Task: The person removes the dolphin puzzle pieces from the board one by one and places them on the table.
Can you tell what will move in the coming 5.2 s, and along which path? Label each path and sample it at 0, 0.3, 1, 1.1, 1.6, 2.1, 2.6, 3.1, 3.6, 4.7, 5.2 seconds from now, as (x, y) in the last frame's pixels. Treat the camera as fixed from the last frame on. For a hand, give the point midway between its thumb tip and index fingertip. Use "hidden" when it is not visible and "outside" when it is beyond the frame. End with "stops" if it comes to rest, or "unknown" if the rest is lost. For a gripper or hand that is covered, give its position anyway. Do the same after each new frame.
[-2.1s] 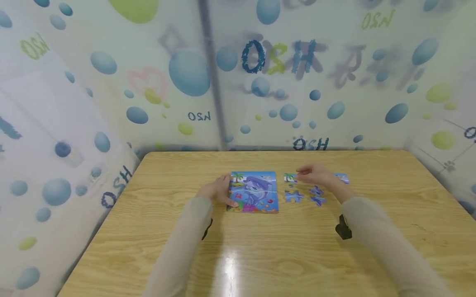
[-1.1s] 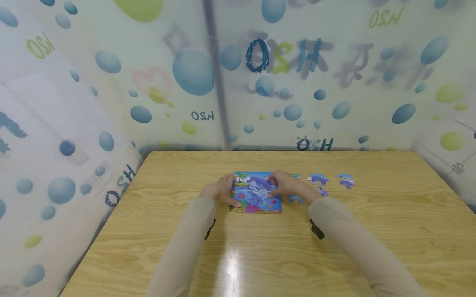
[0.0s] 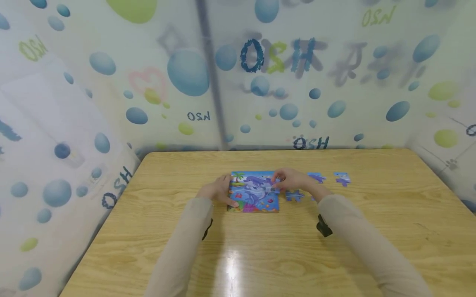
blue puzzle piece with dolphin tail: (271, 187) (284, 186) (317, 188) (322, 190) (342, 194) (346, 196) stops
corner puzzle piece with green and orange coral: (235, 206) (235, 206) (235, 206) (235, 206) (235, 206) (235, 206) (235, 206) (235, 206) (235, 206) (235, 198) (240, 195)
right hand: (269, 186) (282, 187) (313, 188) (319, 188) (337, 192) (346, 191) (320, 180) (279, 177) (253, 183) (234, 193) (242, 189)

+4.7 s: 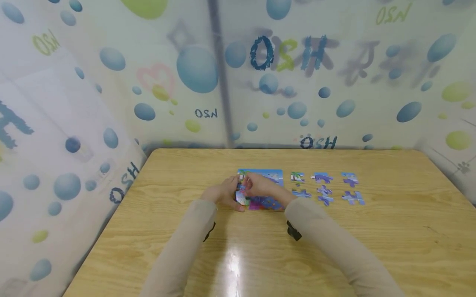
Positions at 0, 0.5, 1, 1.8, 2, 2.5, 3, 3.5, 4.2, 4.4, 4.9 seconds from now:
corner puzzle piece with green and orange coral: (242, 196) (247, 194) (269, 199) (302, 217) stops
blue puzzle piece with purple coral: (257, 205) (257, 205) (257, 205) (257, 205) (257, 205) (257, 205) (257, 205) (257, 204) (259, 200) (264, 202) (295, 208)
right hand: (240, 192) (249, 187) (273, 194) (300, 211) (302, 210) (283, 192) (260, 196) (256, 200) (258, 198) (263, 199) (296, 203)

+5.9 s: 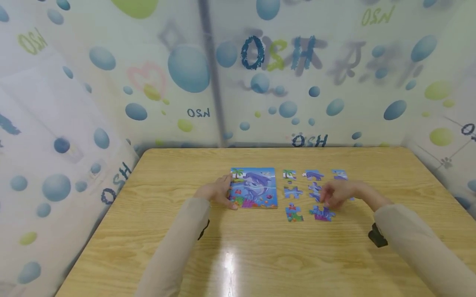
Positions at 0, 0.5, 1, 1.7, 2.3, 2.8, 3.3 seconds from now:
blue corner puzzle piece with red fish: (269, 200) (269, 200) (269, 200) (270, 201) (270, 196) (294, 193) (313, 195)
right hand: (321, 205) (298, 185) (264, 187) (259, 195) (265, 189) (290, 188) (308, 192)

